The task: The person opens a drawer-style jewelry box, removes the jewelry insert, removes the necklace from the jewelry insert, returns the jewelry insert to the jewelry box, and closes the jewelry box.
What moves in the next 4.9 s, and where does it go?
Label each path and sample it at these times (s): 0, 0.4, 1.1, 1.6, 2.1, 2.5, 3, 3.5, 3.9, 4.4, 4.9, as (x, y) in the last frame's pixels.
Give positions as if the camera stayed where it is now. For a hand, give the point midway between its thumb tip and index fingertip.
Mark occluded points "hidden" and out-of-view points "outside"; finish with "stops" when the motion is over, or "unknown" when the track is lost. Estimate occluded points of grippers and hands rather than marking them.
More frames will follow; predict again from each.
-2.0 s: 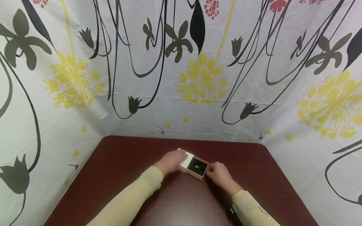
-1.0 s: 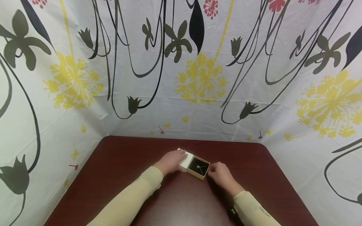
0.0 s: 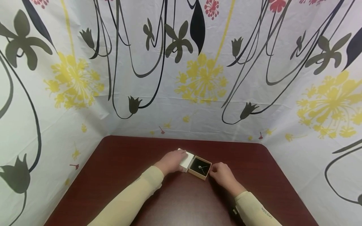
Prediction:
left hand: (188, 165) (190, 166) (191, 166) (197, 162) (203, 166) (204, 168) stops
right hand: (215, 174) (216, 174) (216, 175) (217, 175) (221, 175) (222, 175) (223, 177) (224, 177) stops

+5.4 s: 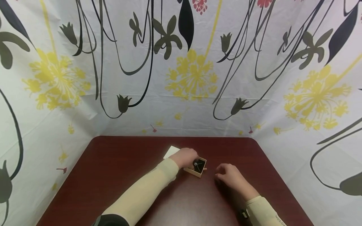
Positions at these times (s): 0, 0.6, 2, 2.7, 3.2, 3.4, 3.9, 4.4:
black jewelry insert: (199, 165) (198, 164) (196, 160) (195, 158) (194, 155) (193, 154) (191, 150) (188, 148)
pendant necklace: (196, 164) (196, 164) (195, 157) (194, 155) (193, 153) (192, 151) (191, 147) (188, 146)
left hand: (196, 166) (196, 166) (196, 159) (196, 158) (195, 156) (194, 155) (193, 152) (190, 149)

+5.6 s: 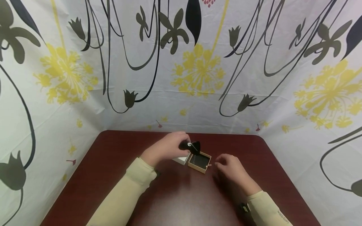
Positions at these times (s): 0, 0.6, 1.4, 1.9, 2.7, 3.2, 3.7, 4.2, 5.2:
black jewelry insert: (191, 147) (192, 150) (193, 152) (192, 151) (193, 154) (192, 154) (193, 154) stops
pendant necklace: (190, 145) (192, 148) (193, 150) (193, 149) (196, 146) (197, 146) (198, 145) stops
left hand: (192, 150) (193, 153) (194, 155) (194, 155) (195, 155) (195, 155) (196, 156) stops
right hand: (219, 163) (207, 148) (195, 152) (195, 151) (198, 148) (198, 147) (199, 146) (200, 145) (201, 144)

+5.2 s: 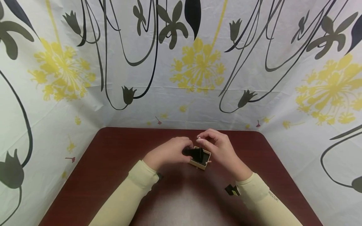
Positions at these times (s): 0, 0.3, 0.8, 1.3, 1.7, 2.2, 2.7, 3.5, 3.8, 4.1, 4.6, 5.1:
black jewelry insert: (193, 154) (194, 154) (194, 155) (194, 156) (194, 156) (193, 157) (194, 159) stops
left hand: (196, 156) (196, 156) (196, 156) (196, 157) (195, 158) (195, 159) (195, 161) (195, 162) stops
right hand: (201, 141) (201, 140) (202, 139) (202, 138) (203, 137) (204, 136) (205, 135) (206, 133) (207, 132) (208, 131) (209, 129) (210, 129)

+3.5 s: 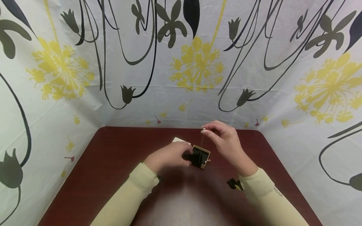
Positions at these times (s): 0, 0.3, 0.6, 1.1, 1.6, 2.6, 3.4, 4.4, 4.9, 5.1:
pendant necklace: (203, 139) (203, 139) (203, 139) (204, 139) (204, 139) (206, 137) (211, 137) (215, 136) stops
right hand: (205, 131) (206, 131) (207, 130) (208, 128) (209, 128) (211, 125) (220, 125) (228, 123) (230, 123) (231, 123)

